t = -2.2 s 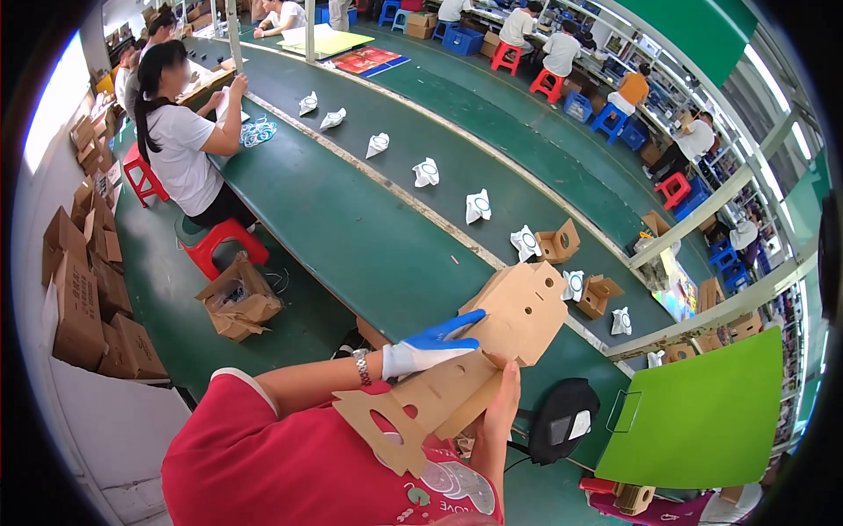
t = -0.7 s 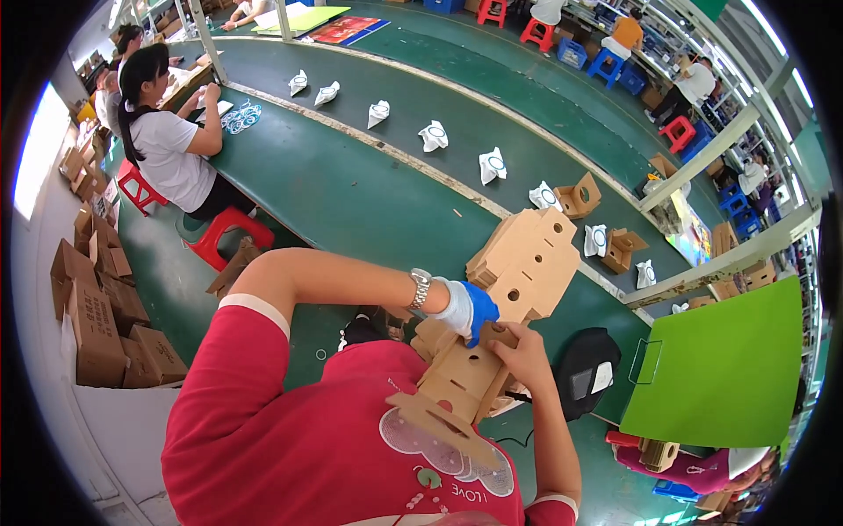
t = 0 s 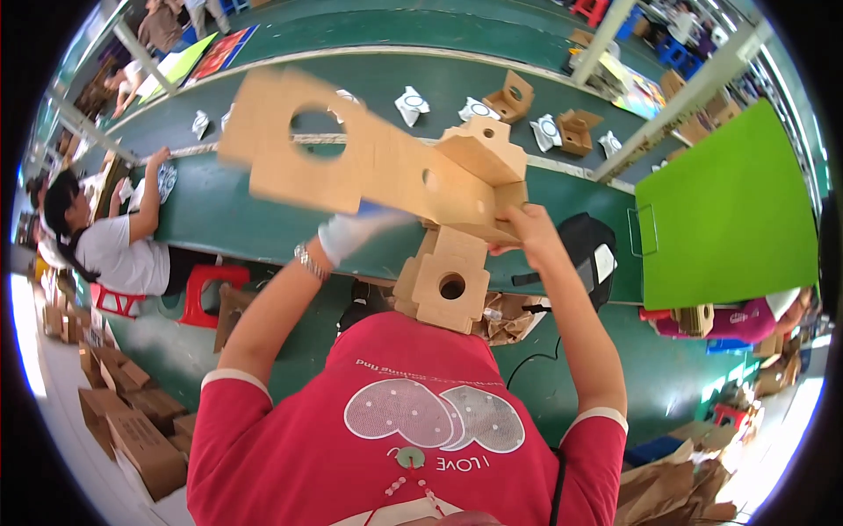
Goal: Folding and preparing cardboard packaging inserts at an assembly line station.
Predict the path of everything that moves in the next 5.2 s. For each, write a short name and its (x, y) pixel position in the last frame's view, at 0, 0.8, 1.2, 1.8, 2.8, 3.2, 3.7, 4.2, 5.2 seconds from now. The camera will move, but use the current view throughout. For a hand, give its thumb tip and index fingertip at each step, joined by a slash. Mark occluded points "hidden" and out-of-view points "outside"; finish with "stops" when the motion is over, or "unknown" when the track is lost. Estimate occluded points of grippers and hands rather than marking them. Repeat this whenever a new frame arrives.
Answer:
brown die-cut cardboard insert: (428, 178) (427, 213) (453, 237) (437, 271) (440, 318) (456, 227) (478, 232) (457, 230) (450, 273)
left hand: (426, 232)/(431, 180) (404, 232)/(422, 217) (421, 247)/(418, 218) (415, 274)/(419, 244) (436, 286)/(430, 271) (395, 208)/(404, 189) (480, 263)/(469, 179) (467, 259)/(446, 198) (441, 254)/(436, 236)
right hand: (496, 216)/(491, 228) (468, 269)/(474, 235) (468, 262)/(474, 236) (459, 269)/(443, 269) (445, 278)/(444, 271) (469, 229)/(475, 238) (471, 232)/(482, 238) (468, 232)/(480, 227) (452, 254)/(465, 243)

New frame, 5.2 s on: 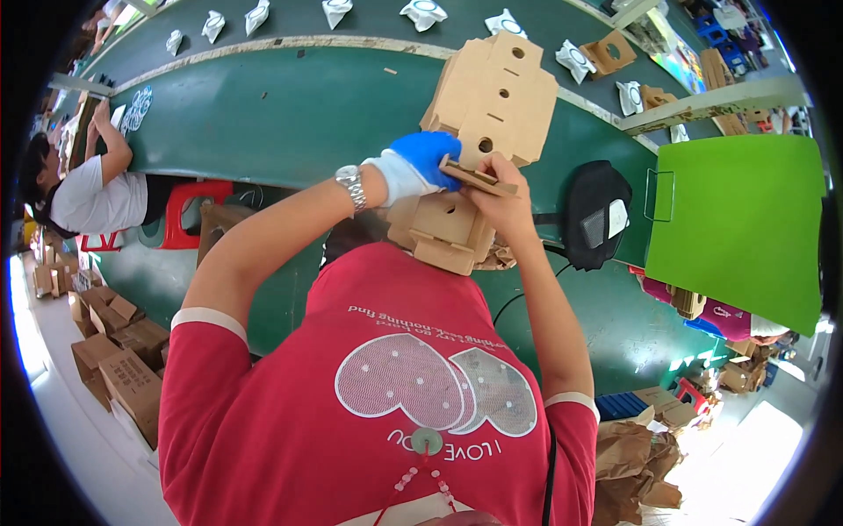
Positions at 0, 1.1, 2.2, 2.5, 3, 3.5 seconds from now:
brown die-cut cardboard insert: (458, 204) outside (489, 8) stops
brown die-cut cardboard insert: (494, 118) (494, 118) (521, 125) (443, 114) (455, 203) (461, 258)
left hand: (455, 186)/(452, 164) (391, 12)/(384, 23) (452, 109)/(472, 117) (440, 109)/(443, 69) (422, 185)/(441, 160) (454, 189)/(465, 187)
right hand: (468, 188)/(485, 178) (527, 211)/(539, 210) (560, 182)/(536, 200) (586, 169)/(504, 155) (501, 216)/(538, 155) (505, 230)/(512, 177)

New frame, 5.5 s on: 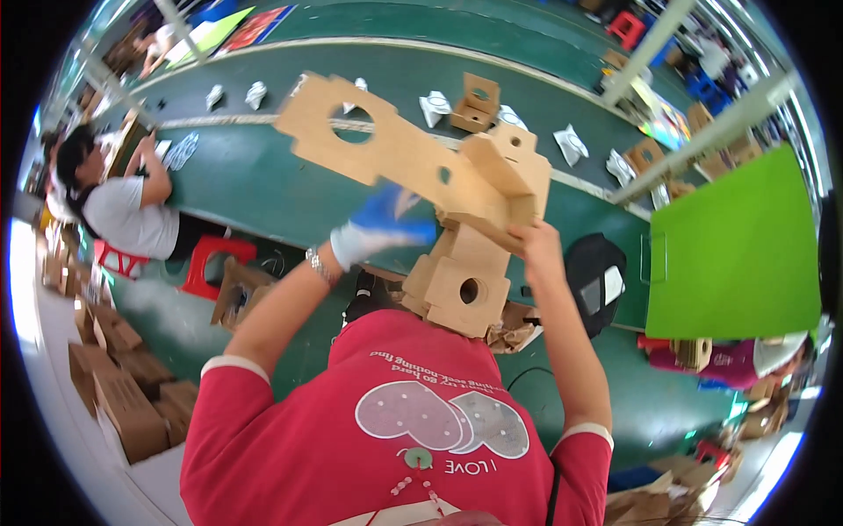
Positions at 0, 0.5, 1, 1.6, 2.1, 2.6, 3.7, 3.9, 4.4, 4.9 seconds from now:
brown die-cut cardboard insert: (448, 178) (452, 251) (451, 282) (441, 290) (443, 332) (454, 265) (470, 248) (458, 248) (450, 261) (450, 267)
left hand: (425, 223)/(433, 183) (427, 256)/(452, 245) (424, 277)/(432, 244) (423, 275)/(430, 255) (449, 283)/(446, 271) (405, 233)/(414, 206) (468, 281)/(469, 218) (451, 256)/(465, 209) (462, 239)/(495, 220) (457, 238)/(488, 220)
right hand: (507, 229)/(503, 225) (478, 253)/(483, 228) (480, 283)/(462, 278) (468, 282)/(463, 273) (455, 291)/(461, 280) (486, 253)/(501, 254) (480, 254)/(494, 253) stops

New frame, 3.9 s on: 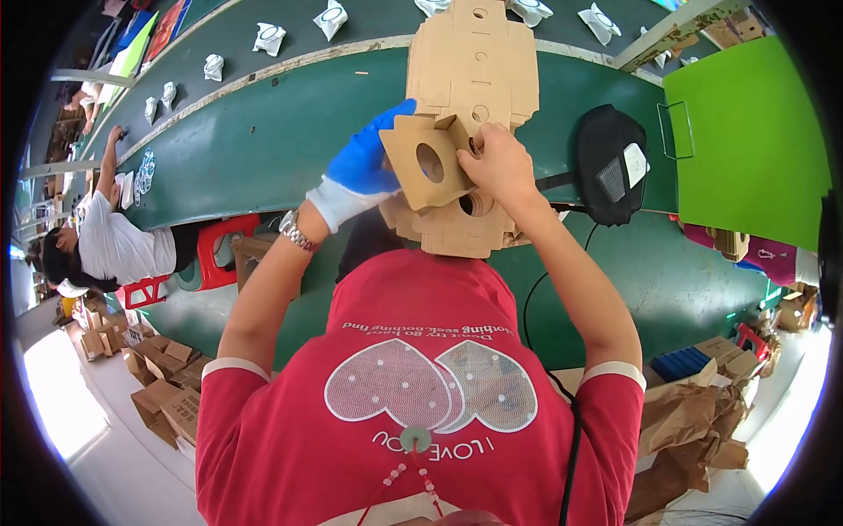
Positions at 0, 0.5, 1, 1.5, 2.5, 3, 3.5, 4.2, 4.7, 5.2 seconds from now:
brown die-cut cardboard insert: (432, 160) (428, 178) (428, 185) (432, 187) (442, 187) (454, 190) (442, 45) (438, 155) (393, 198) (376, 245)
left hand: (423, 174)/(421, 114) (433, 149)/(465, 116) (424, 151)/(458, 118) (436, 189)/(453, 119) (450, 153)/(466, 130) (459, 156)/(464, 138) (429, 72)/(433, 69) (375, 157)/(388, 115) (372, 161)/(380, 124) (316, 144)/(395, 144)
right hand: (465, 157)/(481, 150) (465, 162)/(481, 156) (467, 161)/(478, 149) (457, 158)/(464, 135) (476, 157)/(482, 142) (491, 175)/(498, 157) (561, 139)/(549, 124) (481, 149)/(510, 127) (441, 176)/(458, 158) (442, 200)/(425, 193)

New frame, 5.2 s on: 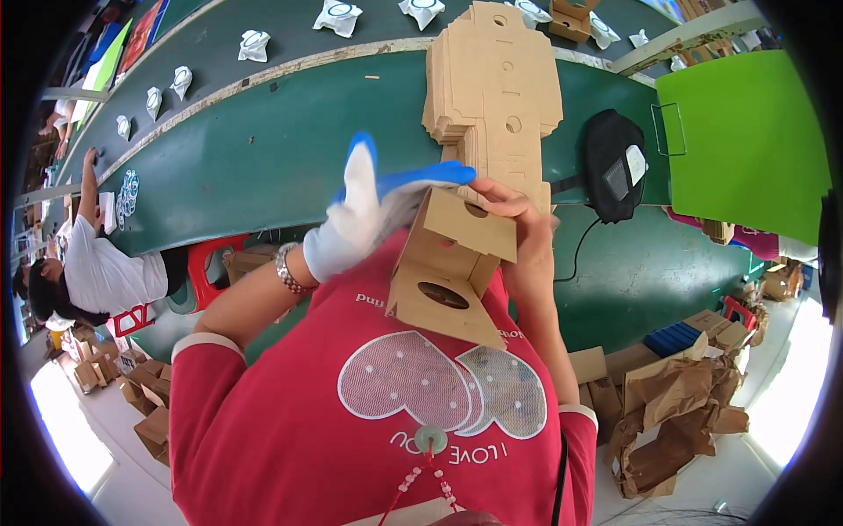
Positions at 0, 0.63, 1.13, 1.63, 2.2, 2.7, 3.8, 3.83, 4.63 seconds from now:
brown die-cut cardboard insert: (450, 263) (442, 304) (532, 154) (476, 166) (493, 269) (578, 289) (450, 84) (450, 74) outside
left hand: (394, 161)/(458, 160) (454, 208)/(457, 192) (451, 190)/(440, 78) (456, 226)/(445, 104) (445, 293)/(446, 134) (405, 210)/(399, 144) (388, 154)/(423, 136) (396, 161)/(427, 142) outside
right hand: (509, 215)/(488, 208) (477, 211)/(485, 190) (497, 156)/(506, 132) (486, 172)/(500, 145) (490, 182)/(506, 149) (449, 223)/(474, 164) (443, 188)/(498, 144) (441, 181)/(500, 140) (501, 154)/(549, 135)

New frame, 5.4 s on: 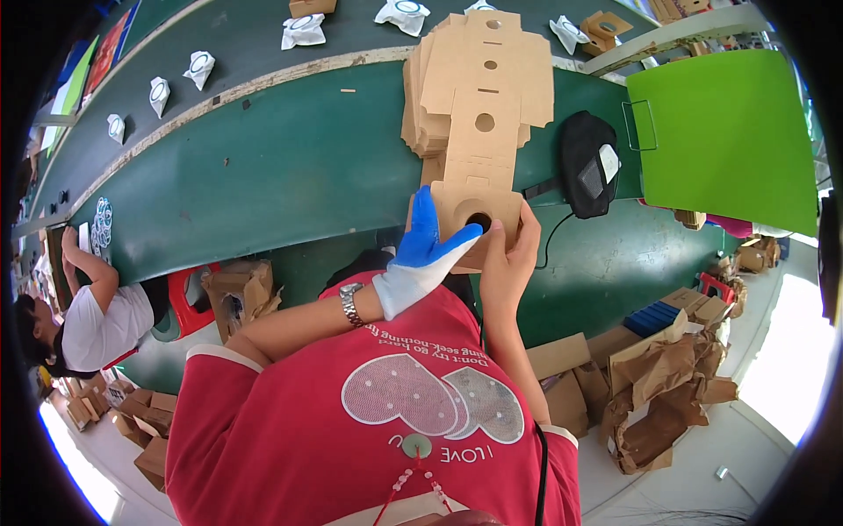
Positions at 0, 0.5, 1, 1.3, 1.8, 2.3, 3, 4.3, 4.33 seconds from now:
brown die-cut cardboard insert: (482, 138) (489, 147) (375, 166) (373, 189) (396, 222) (418, 192) (418, 305) (406, 301) (407, 301)
left hand: (472, 232)/(440, 192) (445, 205)/(452, 180) (309, 127)/(315, 113) (297, 178)/(314, 141) (321, 162)/(349, 132) (373, 53)/(395, 52) (368, 194)/(391, 192) (399, 212)/(393, 207) (398, 213)/(392, 207)
right hand: (497, 220)/(519, 204) (507, 184)/(498, 199) (503, 62)/(405, 73) (401, 135)/(404, 76) (444, 158)/(426, 134) (468, 69)/(434, 60) (455, 189)/(440, 203) (428, 220)/(409, 188) (430, 218)/(411, 191)

